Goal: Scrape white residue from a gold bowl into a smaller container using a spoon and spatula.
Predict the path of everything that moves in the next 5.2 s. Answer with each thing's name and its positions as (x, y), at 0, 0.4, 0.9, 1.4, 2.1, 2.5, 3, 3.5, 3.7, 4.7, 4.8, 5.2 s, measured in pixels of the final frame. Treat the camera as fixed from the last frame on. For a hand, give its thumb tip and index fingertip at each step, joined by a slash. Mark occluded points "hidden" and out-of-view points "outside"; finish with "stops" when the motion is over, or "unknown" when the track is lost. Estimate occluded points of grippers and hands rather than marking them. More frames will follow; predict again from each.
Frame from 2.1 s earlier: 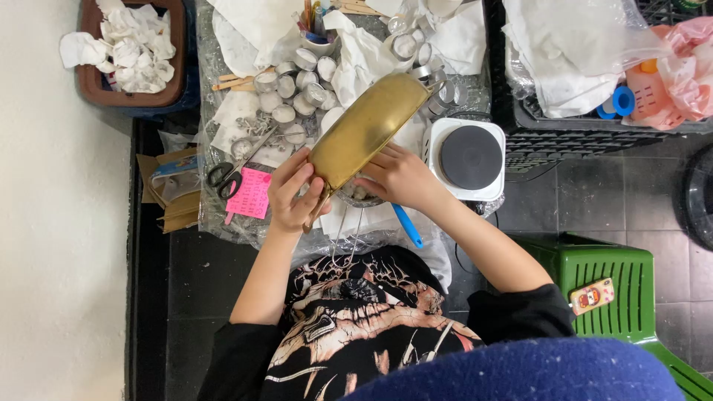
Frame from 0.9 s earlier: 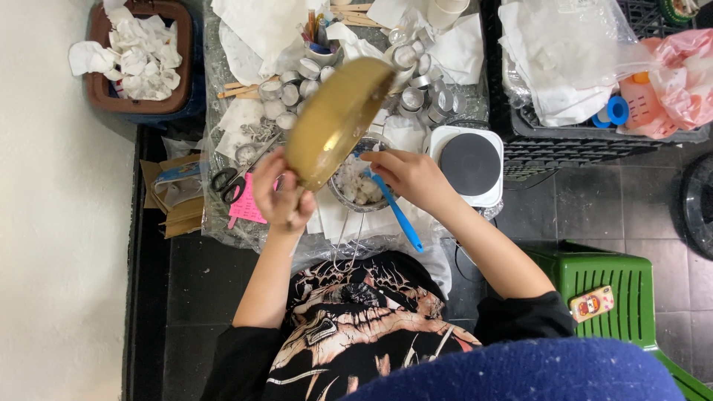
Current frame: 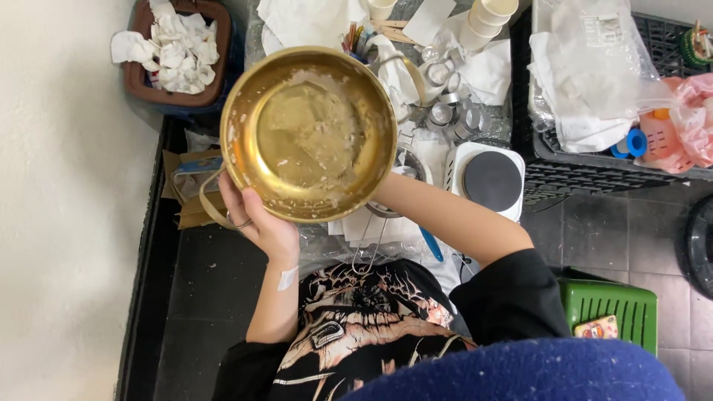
gold two-handled bowl: (309, 134) (314, 141) (349, 156) (394, 146) (390, 137) (371, 140) (329, 136) (336, 146) (340, 146) (368, 154) (368, 154) (369, 162)
long white plastic spoon: (391, 139) (438, 115) (506, 81) (369, 138) (356, 136) (417, 132) (473, 121) (449, 146) (479, 146) (426, 151) (424, 150) (425, 163)
left hand: (243, 193)/(223, 169) (241, 187)/(230, 154) (270, 169)/(270, 137) (340, 174)/(326, 141) (338, 176)/(322, 145) (316, 173)/(303, 140) (278, 168)/(263, 136) (285, 166)/(272, 136) (287, 165)/(278, 134) (325, 158)/(339, 108) (324, 158)/(340, 112) (326, 169)/(344, 126)
right hand: (321, 154)/(312, 131) (351, 120)/(350, 103) (491, 82)/(493, 73) (348, 138)/(345, 115) (337, 139)/(337, 126) (374, 138)/(378, 132) (444, 123)/(456, 128) (436, 147)/(424, 151) (484, 128)/(451, 149) (397, 128)/(400, 127) (396, 130)/(400, 129) (395, 136)/(402, 136)

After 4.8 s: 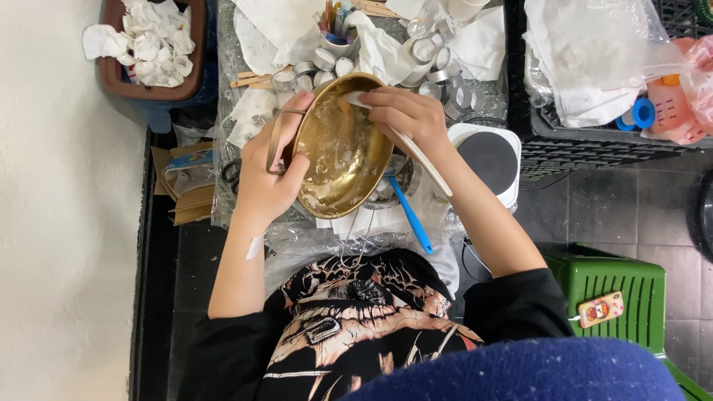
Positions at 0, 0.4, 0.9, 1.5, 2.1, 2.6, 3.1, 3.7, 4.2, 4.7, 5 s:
gold two-handled bowl: (343, 146) (345, 154) (344, 155) (345, 155) (342, 150) (349, 154) (344, 157) (347, 159) (320, 132) (302, 116) (331, 124)
long white plastic spoon: (403, 137) (404, 151) (404, 151) (412, 146) (459, 141) (339, 113) (352, 102) (345, 103) (418, 99) (402, 100) (446, 110)
left hand: (298, 153)/(308, 103) (300, 165)/(313, 119) (301, 166)/(308, 125) (300, 168)/(309, 120) (293, 168)/(297, 118) (307, 173)/(308, 121) (300, 172)/(300, 119) (305, 180)/(305, 125) (277, 167)/(262, 123) (265, 177)/(238, 146) (288, 167)/(253, 131)
right hand: (374, 115)/(377, 115) (373, 123)/(380, 122) (371, 128)/(379, 125) (375, 116)/(384, 127) (412, 126)/(405, 129) (359, 118)/(353, 102) (359, 118)/(367, 110) (359, 119)/(365, 107) (398, 142)/(409, 139) (392, 148)/(397, 143) (391, 153)/(398, 138)

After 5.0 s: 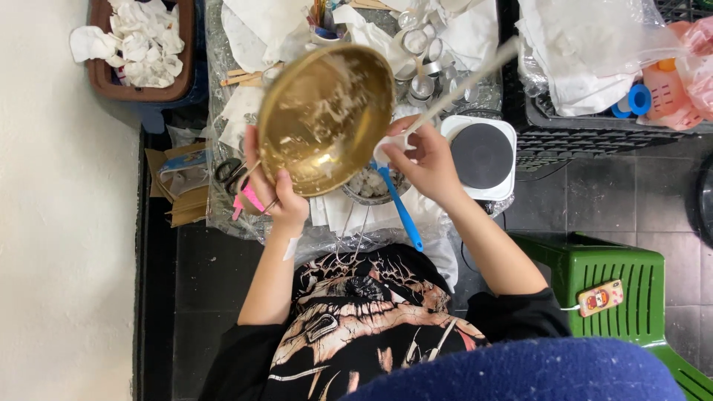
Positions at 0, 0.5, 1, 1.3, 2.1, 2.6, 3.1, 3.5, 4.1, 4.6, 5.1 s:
gold two-handled bowl: (325, 120) (361, 114) (364, 105) (356, 109) (357, 99) (363, 96) (365, 94) (365, 97) (336, 103) (315, 111) (299, 122)
long white plastic spoon: (442, 104) (412, 162) (410, 145) (407, 166) (398, 166) (403, 157) (402, 152) (411, 130) (433, 153) (445, 141) (456, 137)
left hand: (282, 165)/(245, 129) (314, 178)/(286, 141) (319, 175)/(291, 138) (308, 175)/(277, 140) (308, 159)/(287, 129) (324, 147)/(310, 126) (331, 145)/(317, 120) (315, 142)/(297, 115) (290, 144)/(266, 114) (270, 153)/(239, 125) (255, 162)/(223, 137)
right hand: (387, 148)/(394, 133) (373, 128)/(381, 128) (376, 121)/(387, 122) (362, 130)/(369, 129) (355, 134)/(361, 133) (348, 136)/(370, 141) (345, 142)/(359, 144) (354, 151)/(365, 146) (382, 159)/(382, 154) (393, 145)/(386, 139) (403, 140)/(393, 133)

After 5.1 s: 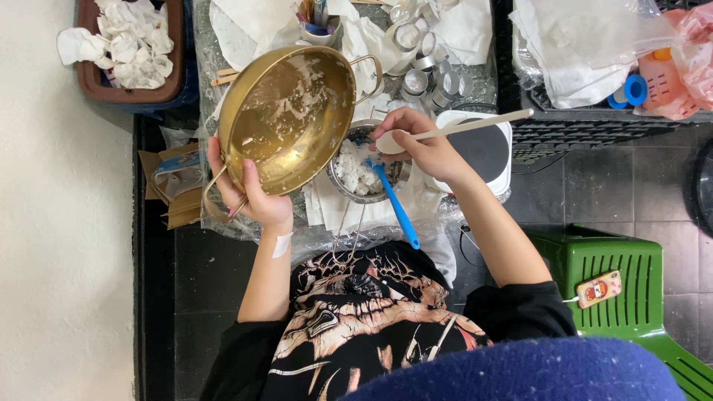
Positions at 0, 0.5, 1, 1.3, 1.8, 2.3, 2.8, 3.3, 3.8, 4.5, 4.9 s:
gold two-handled bowl: (287, 119) (293, 125) (316, 132) (343, 150) (347, 156) (341, 148) (326, 128) (340, 139) (340, 134) (305, 122) (283, 127)
long white plastic spoon: (448, 130) (453, 129) (456, 133) (402, 157) (417, 151) (410, 154) (416, 128) (411, 161) (407, 173) (450, 145) (442, 149)
left hand: (244, 162)/(211, 136) (248, 167)/(216, 142) (269, 153)/(242, 116) (292, 158)/(275, 119) (306, 173)/(286, 131) (316, 168)/(294, 126) (281, 146)/(255, 104) (291, 162)/(267, 117) (296, 157)/(271, 114) (269, 147)/(239, 110) (243, 156)/(207, 121)
right hand: (395, 134)/(384, 127) (402, 129)/(385, 121) (392, 131)/(390, 114) (369, 108)/(365, 102) (376, 110)/(367, 104) (366, 114)/(365, 115) (366, 106)/(363, 98) (355, 126)/(356, 126) (362, 147)/(354, 146) (381, 130)/(373, 126) (383, 149)/(382, 142)

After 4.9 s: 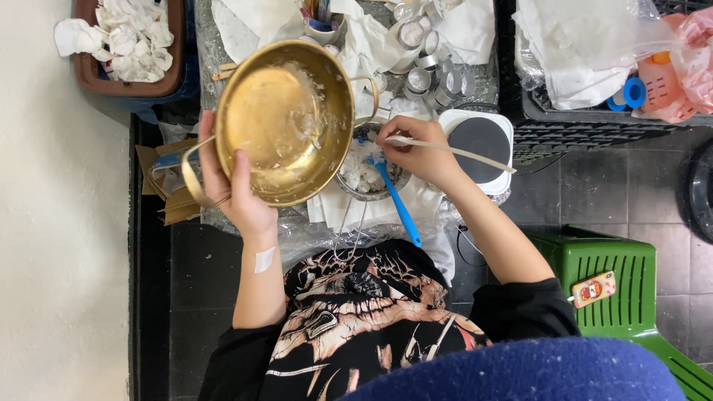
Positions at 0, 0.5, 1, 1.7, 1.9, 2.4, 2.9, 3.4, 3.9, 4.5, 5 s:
gold two-handled bowl: (285, 123) (239, 132) (232, 138) (222, 144) (232, 141) (254, 128) (213, 43) outside outside outside outside
long white plastic spoon: (443, 148) (444, 124) (455, 110) (439, 135) (432, 134) (448, 129) (455, 112) (439, 62) (372, 19) (277, 30) (277, 30)
left hand: (244, 151)/(208, 114) (197, 168)/(160, 138) (186, 175)/(162, 148) (173, 183)/(162, 155) (185, 179)/(172, 150) (214, 169)/(228, 147) (170, 88)/(153, 69) (208, 1)/outside (202, 28)/(215, 25) (236, 57)/(185, 51) (353, 184)/(363, 168)
right hand: (385, 147)/(383, 140) (381, 142)/(375, 138) (403, 136)/(380, 128) (382, 160)/(390, 147) (379, 160)/(384, 150) (394, 139)/(388, 133) (411, 121)/(401, 134) (400, 84)/(385, 84) (340, 44)/(343, 41) (333, 102)/(330, 67) (405, 165)/(383, 147)

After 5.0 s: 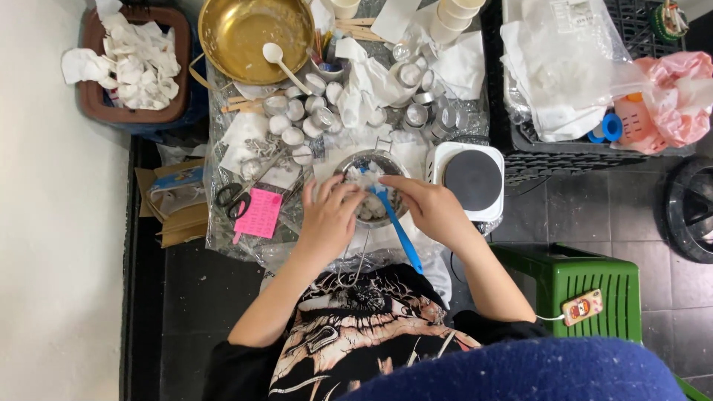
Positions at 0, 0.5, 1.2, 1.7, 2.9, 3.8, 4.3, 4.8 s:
blue spatula: (397, 224) (410, 216) (412, 197) (436, 200) (406, 197) (391, 183) (458, 190) (478, 194)
small steel pot with wire handle: (371, 188) (371, 188) (370, 195) (371, 194) (370, 190) (365, 190) (366, 188) (350, 175)
left hand: (354, 213)/(363, 198) (358, 208)/(364, 181) (342, 208)/(339, 172) (347, 207)/(341, 173) (336, 220)/(326, 198) (333, 221)/(326, 195) (336, 221)/(325, 204) (323, 214)/(316, 200)
right hand: (404, 196)/(383, 180) (412, 226)/(407, 226) (420, 182)/(408, 202) (458, 188)/(437, 205) (413, 184)/(408, 193) (394, 161)/(394, 178) (516, 186)/(489, 190) (559, 211)/(526, 203)

